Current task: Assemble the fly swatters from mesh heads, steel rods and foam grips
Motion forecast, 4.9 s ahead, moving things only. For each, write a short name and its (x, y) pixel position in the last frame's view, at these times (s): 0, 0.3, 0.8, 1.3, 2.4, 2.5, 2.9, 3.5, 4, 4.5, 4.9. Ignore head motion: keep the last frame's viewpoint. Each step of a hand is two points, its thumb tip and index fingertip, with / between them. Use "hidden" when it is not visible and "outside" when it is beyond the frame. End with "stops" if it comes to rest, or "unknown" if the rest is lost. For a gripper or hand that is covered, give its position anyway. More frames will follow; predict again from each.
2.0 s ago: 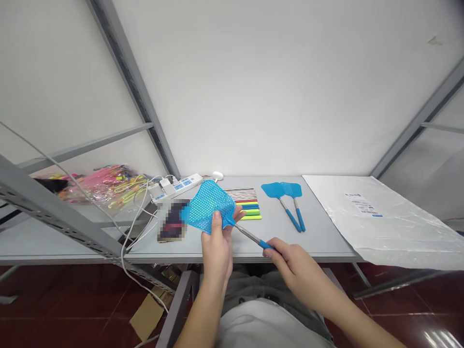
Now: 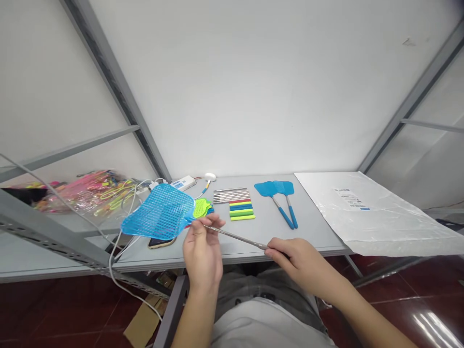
blue telescopic fly swatter: (214, 229) (217, 222) (196, 226) (206, 217) (209, 199) (203, 196) (217, 195) (218, 202) (199, 194) (231, 208) (237, 219)
left hand: (200, 222)/(212, 226) (223, 222)/(237, 223) (177, 217)/(189, 220) (227, 216)/(239, 217) (221, 195)/(233, 201) (208, 192)/(219, 199) (212, 185)/(224, 190) (203, 191)/(217, 198) (239, 203)/(255, 206) (160, 185)/(178, 183) (157, 192)/(169, 186)
right hand: (267, 251)/(276, 264) (268, 243)/(273, 253) (279, 245)/(287, 254) (277, 237)/(275, 238) (292, 236)/(294, 239) (291, 235)/(294, 239) (314, 232)/(313, 229) (318, 231)/(314, 225) (297, 237)/(290, 231) (310, 236)/(306, 231) (311, 244)/(305, 239)

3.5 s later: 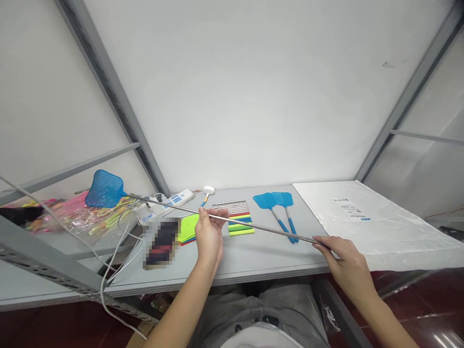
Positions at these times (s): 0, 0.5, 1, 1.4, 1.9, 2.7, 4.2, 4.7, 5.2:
blue telescopic fly swatter: (216, 217) (197, 211) (229, 224) (237, 234) (238, 231) (228, 240) (298, 210) stops
left hand: (201, 207)/(215, 213) (236, 219)/(253, 222) (158, 203)/(176, 200) (155, 209)/(167, 203) (211, 210)/(219, 203) (215, 217)/(233, 221) (278, 241)/(282, 239) (278, 241)/(284, 239) (288, 241)/(292, 228)
right hand: (319, 246)/(314, 239) (297, 253)/(290, 246) (311, 252)/(306, 246) (313, 260)/(307, 254) (279, 252)/(274, 255) (239, 249)/(233, 263) (299, 218)/(302, 229) (298, 221)/(300, 234) (298, 222)/(301, 235)

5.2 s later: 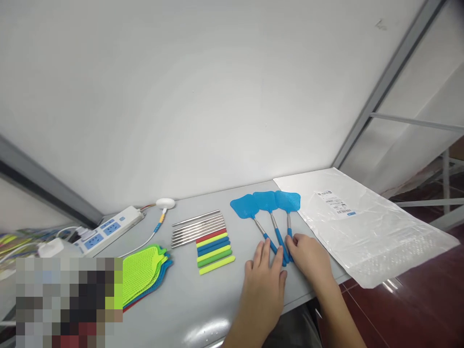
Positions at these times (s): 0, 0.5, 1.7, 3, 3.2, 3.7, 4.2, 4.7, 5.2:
telescopic steel rod: (196, 217) (196, 217) (197, 224) (232, 242) (226, 249) (212, 266) (205, 272) (209, 275) (214, 277)
neon yellow foam grip: (217, 265) (217, 265) (220, 272) (206, 301) (216, 293) (211, 291) (211, 289) (213, 292) (215, 295)
left hand: (281, 270)/(284, 248) (282, 264)/(282, 245) (197, 293)/(203, 278) (206, 311)/(212, 305) (218, 300)/(223, 294) (212, 295)/(218, 281) (215, 294)/(220, 278) (219, 296)/(221, 274) (219, 294)/(220, 269)
right hand: (289, 235)/(294, 251) (289, 235)/(293, 251) (200, 218)/(201, 219) (198, 267)/(202, 264) (192, 277)/(196, 272) (179, 296)/(177, 284) (157, 283)/(174, 306) (168, 293)/(188, 311) (174, 288)/(191, 305)

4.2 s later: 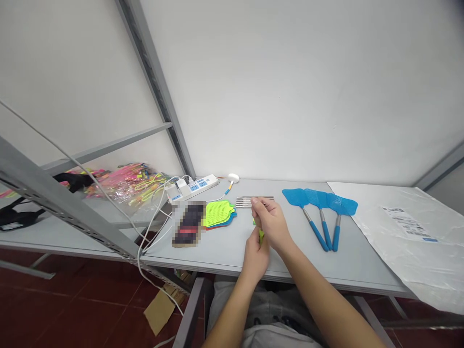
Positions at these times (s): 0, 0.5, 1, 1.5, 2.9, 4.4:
telescopic steel rod: (262, 220) (264, 223) (266, 225) (203, 217) (290, 240) (289, 246)
neon yellow foam grip: (261, 236) (262, 238) (263, 241) hidden (269, 251) (266, 254)
neon yellow mesh head: (218, 213) (218, 213) (218, 213) (218, 214) (333, 230) hidden
left hand: (270, 232)/(273, 227) (271, 237)/(274, 225) (272, 234)/(274, 221) (199, 227)/(201, 222) (286, 246)/(289, 250) (283, 255)/(286, 256)
right hand: (253, 198)/(256, 216) (254, 209)/(259, 226) (255, 209)/(260, 225) (220, 218)/(216, 207) (330, 234)/(323, 244) unknown

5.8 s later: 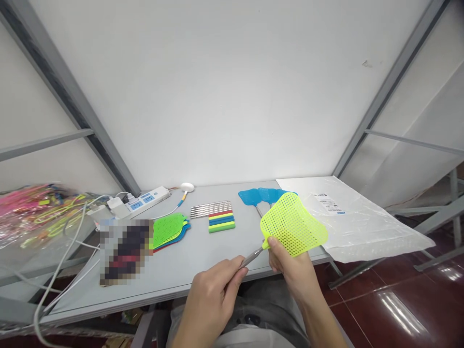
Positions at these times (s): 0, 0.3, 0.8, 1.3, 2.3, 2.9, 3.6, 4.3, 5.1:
telescopic steel rod: (246, 261) (244, 262) (242, 267) (251, 270) (272, 244) (263, 242) (304, 236) (329, 237) (318, 238)
neon yellow foam grip: hidden hidden hidden hidden hidden (142, 276) (174, 265) (169, 247) (195, 248)
neon yellow mesh head: (294, 225) (288, 225) (279, 234) (291, 226) (331, 179) (397, 207) (440, 211) hidden hidden
left hand: (241, 274)/(247, 263) (240, 272)/(245, 268) (245, 270)/(249, 279) (244, 276)/(247, 299) (249, 273)/(251, 285) (197, 263)/(194, 271) (218, 250)/(217, 263) (176, 246)/(173, 237) (203, 249)/(212, 240)
right hand: (271, 239)/(277, 254) (264, 240)/(265, 255) (248, 256)/(252, 271) (262, 251)/(260, 257) (263, 246)/(258, 256) (328, 217)/(318, 225) (273, 231)/(264, 248) (332, 222)/(332, 240) (322, 222)/(320, 242)

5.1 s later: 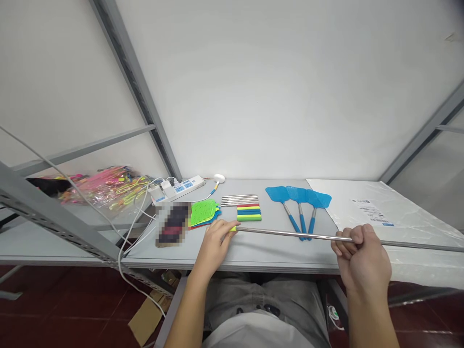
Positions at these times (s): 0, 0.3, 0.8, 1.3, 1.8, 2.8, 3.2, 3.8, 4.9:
telescopic steel rod: (355, 240) (362, 239) (370, 255) (361, 246) (382, 265) (371, 265) (375, 264) (375, 258) (353, 247)
neon yellow foam grip: (227, 229) (240, 236) (247, 251) (237, 283) (265, 268) (247, 260) (258, 264) (269, 268) (204, 260)
left hand: (233, 231)/(241, 225) (245, 238)/(252, 230) (248, 240)/(253, 234) (235, 223)/(259, 241) (231, 225)/(264, 240) (227, 221)/(242, 232) (232, 222)/(251, 238) (275, 246)/(278, 255) (249, 257)/(240, 272)
right hand: (363, 224)/(359, 244) (354, 223)/(351, 243) (340, 229)/(335, 251) (334, 234)/(327, 262) (369, 243)/(347, 269) (337, 241)/(317, 266) (339, 241)/(326, 269) (346, 236)/(333, 264) (341, 228)/(321, 246)

